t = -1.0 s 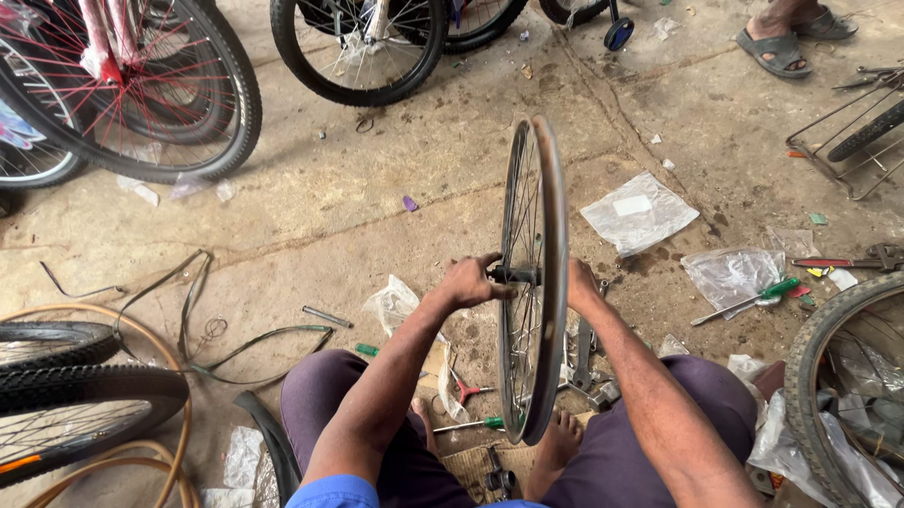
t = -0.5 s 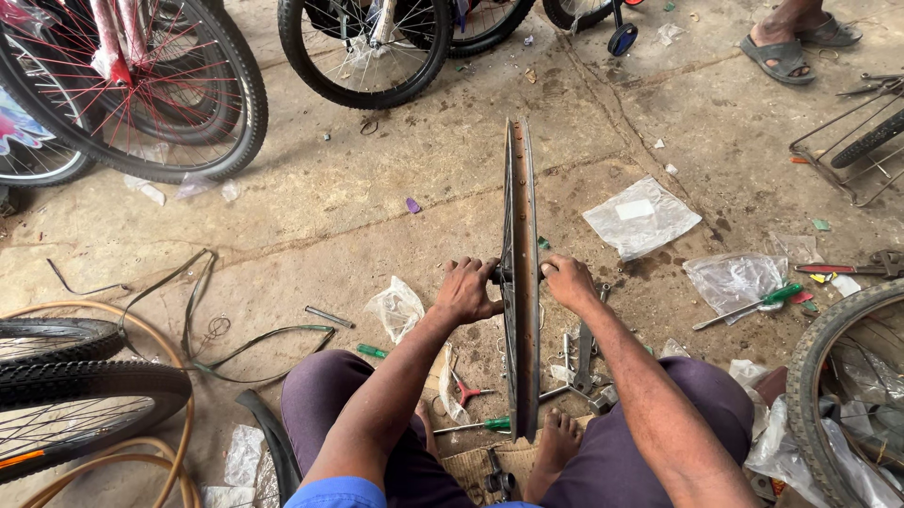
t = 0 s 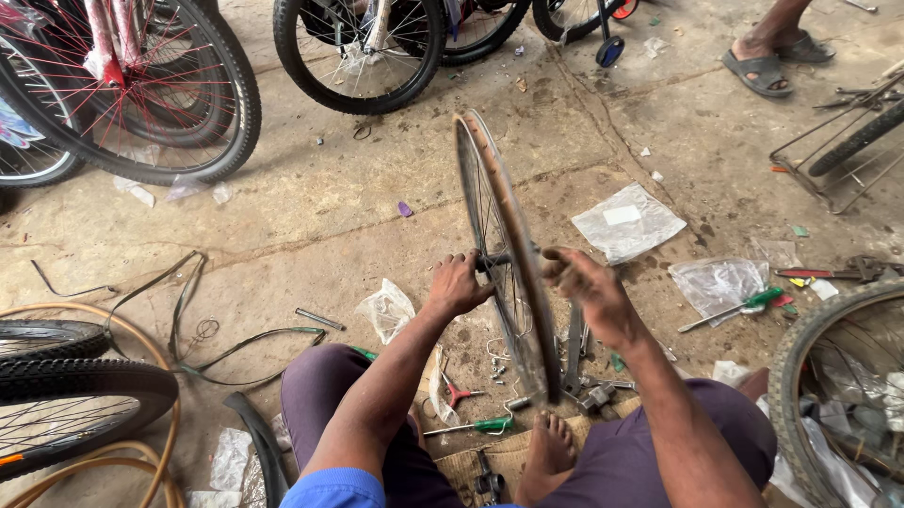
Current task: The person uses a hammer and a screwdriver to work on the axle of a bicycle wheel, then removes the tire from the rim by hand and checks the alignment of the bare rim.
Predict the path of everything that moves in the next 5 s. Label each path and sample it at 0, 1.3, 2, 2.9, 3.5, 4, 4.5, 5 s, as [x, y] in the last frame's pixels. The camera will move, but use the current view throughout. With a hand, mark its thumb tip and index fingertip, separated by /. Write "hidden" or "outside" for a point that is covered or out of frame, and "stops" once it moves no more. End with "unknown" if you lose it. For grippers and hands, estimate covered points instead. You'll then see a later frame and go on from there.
bare spoked bicycle wheel rim: [506, 260] [496, 223] [498, 208] [487, 219] stops
left hand: [500, 287]/[478, 253] [373, 144]/[387, 176] [375, 127]/[390, 160] [362, 141]/[377, 165] [356, 146]/[374, 170] [349, 150]/[368, 174] stops
right hand: [566, 276]/[538, 261] [615, 179]/[645, 175] [619, 176]/[644, 171] [610, 165]/[621, 177] [601, 163]/[615, 169] [597, 153]/[617, 158] [610, 161]/[613, 175] [625, 148]/[613, 163]

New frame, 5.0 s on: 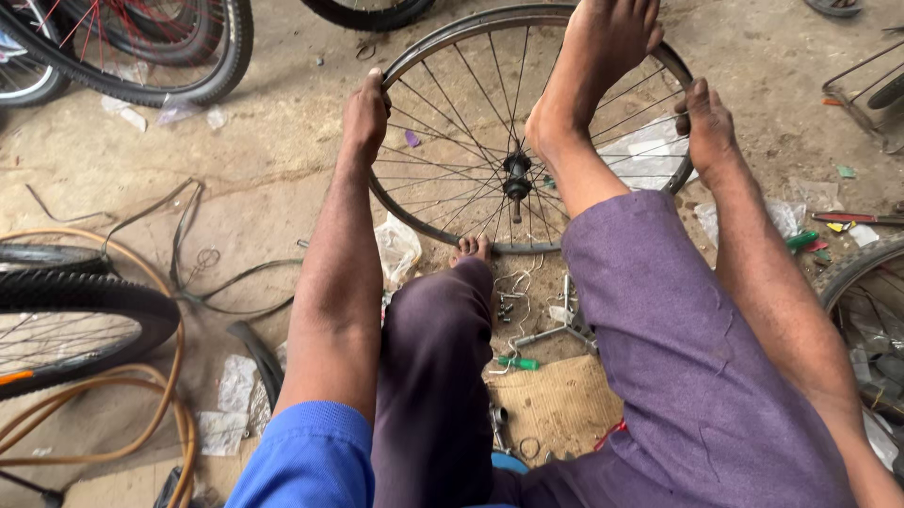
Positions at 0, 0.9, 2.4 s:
left hand: [371, 66]/[387, 100] [366, 88]/[380, 115] [357, 109]/[375, 126]
right hand: [702, 82]/[679, 100] [686, 74]/[666, 87] [666, 98]/[671, 62]

